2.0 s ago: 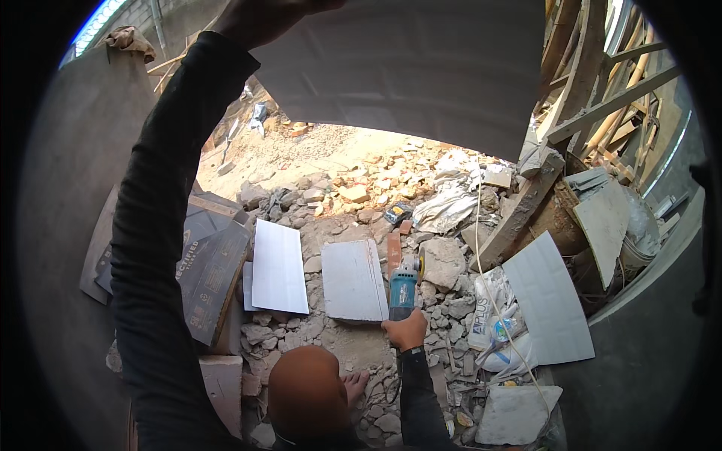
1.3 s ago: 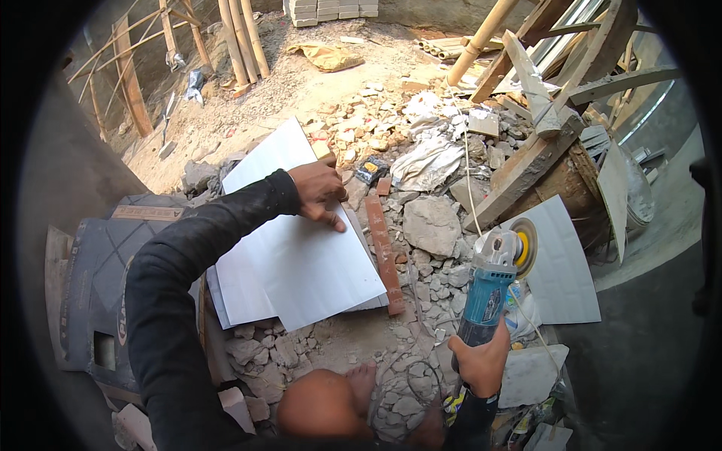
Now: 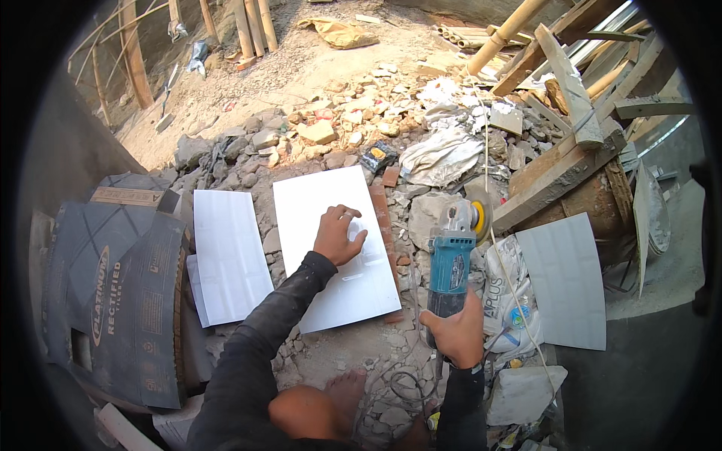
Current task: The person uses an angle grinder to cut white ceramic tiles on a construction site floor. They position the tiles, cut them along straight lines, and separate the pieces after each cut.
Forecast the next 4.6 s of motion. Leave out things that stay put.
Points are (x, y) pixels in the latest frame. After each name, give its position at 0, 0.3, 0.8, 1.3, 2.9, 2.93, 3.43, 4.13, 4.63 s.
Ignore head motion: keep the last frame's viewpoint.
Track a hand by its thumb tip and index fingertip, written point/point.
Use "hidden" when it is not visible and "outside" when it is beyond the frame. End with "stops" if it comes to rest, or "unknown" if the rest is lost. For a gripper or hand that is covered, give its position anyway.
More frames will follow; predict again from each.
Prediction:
teal angle grinder: (451, 262) (378, 204) (329, 181) (325, 180) (321, 181) (321, 180) (325, 181) stops
white ceramic tile: (335, 248) (329, 249) (329, 249) (329, 249) (329, 249) (329, 249) (320, 252) stops
left hand: (363, 234)/(359, 221) (339, 213)/(348, 219) (341, 192)/(335, 197) (336, 191)/(330, 197) (328, 189)/(324, 198) (321, 188)/(320, 198) (287, 207)/(270, 210) (287, 205)/(277, 209) (286, 205)/(277, 209)
right hand: (427, 312)/(445, 289) (363, 253)/(383, 233) (326, 223)/(344, 209) (321, 221)/(340, 209) (316, 220)/(334, 211) (316, 220)/(335, 211) (320, 218)/(338, 209) (320, 224)/(338, 213) (322, 225)/(339, 214)

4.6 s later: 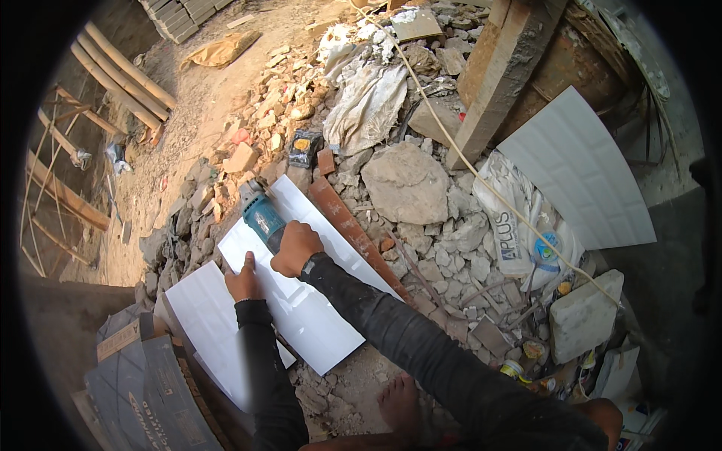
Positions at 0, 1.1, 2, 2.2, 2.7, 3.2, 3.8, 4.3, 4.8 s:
teal angle grinder: (263, 218) (266, 224) (270, 228) (272, 230) (272, 231) (276, 235) (278, 239) (280, 241) (282, 244)
right hand: (280, 260)/(294, 236) (284, 266)/(297, 242) (290, 273)/(303, 247) (292, 275)/(305, 251) (293, 275)/(305, 250) (296, 280)/(308, 254) (299, 285)/(312, 259) stops

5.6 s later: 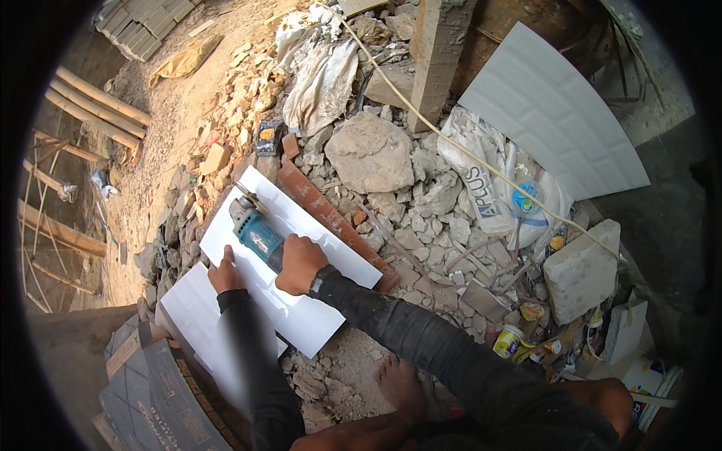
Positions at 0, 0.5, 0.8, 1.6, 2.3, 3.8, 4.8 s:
teal angle grinder: (259, 237) (264, 239) (263, 239) (266, 243) (270, 247) (279, 256) (284, 260)
right hand: (286, 275)/(295, 250) (291, 279)/(299, 254) (290, 279)/(298, 254) (294, 283)/(302, 257) (299, 288)/(308, 261) (311, 297)/(318, 272) (316, 300)/(322, 276)

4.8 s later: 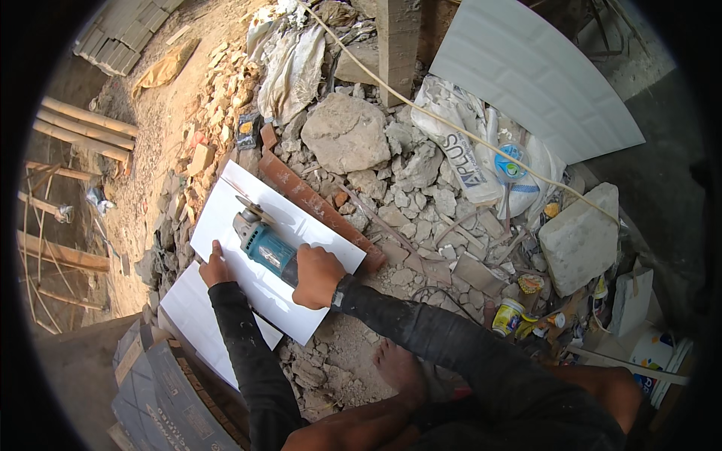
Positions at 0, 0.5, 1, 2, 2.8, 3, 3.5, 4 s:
teal angle grinder: (270, 249) (274, 252) (276, 253) (282, 259) (285, 263) (288, 263) stops
right hand: (304, 286)/(309, 262) (306, 292)/(313, 263) (309, 294)/(316, 265) (316, 300)/(323, 272) (323, 301)/(327, 277) (324, 301)/(329, 276) stops

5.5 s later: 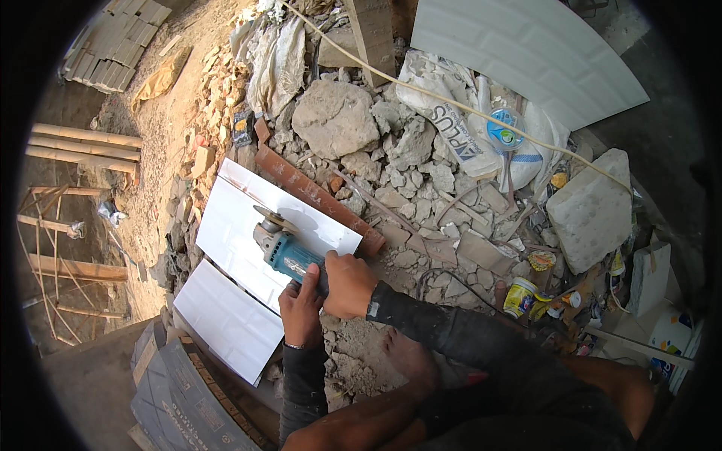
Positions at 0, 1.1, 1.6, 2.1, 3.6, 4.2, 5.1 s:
teal angle grinder: (293, 259) (299, 262) (303, 266) (306, 268) (314, 277) (321, 276) (326, 281)
left hand: (309, 267)/(319, 272) (316, 273)/(325, 278) (321, 275)/(327, 279) (325, 277)/(331, 283) (334, 286)/(339, 291) (339, 286)/(344, 290) (344, 290)/(349, 294)
right hand: (330, 298)/(338, 268) (338, 303)/(344, 274) (340, 306)/(347, 276) (346, 309)/(351, 281) (352, 319)/(359, 287) (357, 318)/(365, 287) (362, 322)/(371, 290)

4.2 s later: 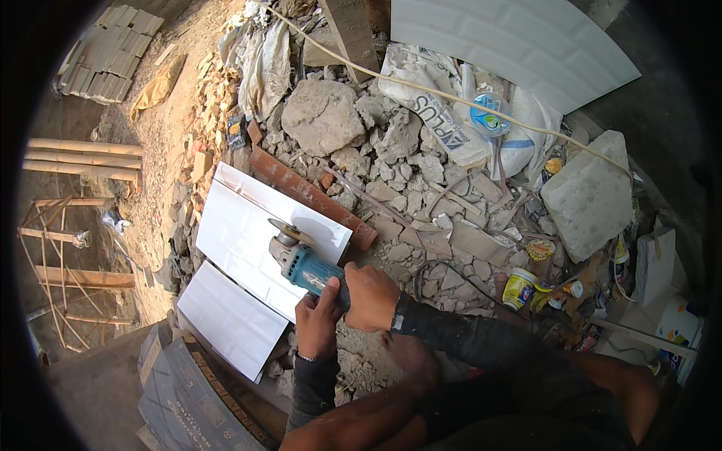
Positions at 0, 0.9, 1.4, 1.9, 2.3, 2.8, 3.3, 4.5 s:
teal angle grinder: (314, 272) (319, 277) (322, 278) (327, 280) (329, 283) (332, 284) (336, 286) (344, 291)
left hand: (330, 281)/(337, 285) (336, 285)/(343, 288) (339, 286)/(345, 290) (344, 289)/(350, 292) (347, 290)/(351, 294) (350, 293)/(353, 296) (355, 294)/(359, 299) (363, 298)/(366, 300)
right hand: (351, 313)/(358, 282) (356, 316)/(365, 284) (359, 318)/(366, 284) (364, 320)/(369, 288) (368, 321)/(373, 290) (372, 323)/(376, 291) (376, 324)/(379, 292) (386, 327)/(387, 297)

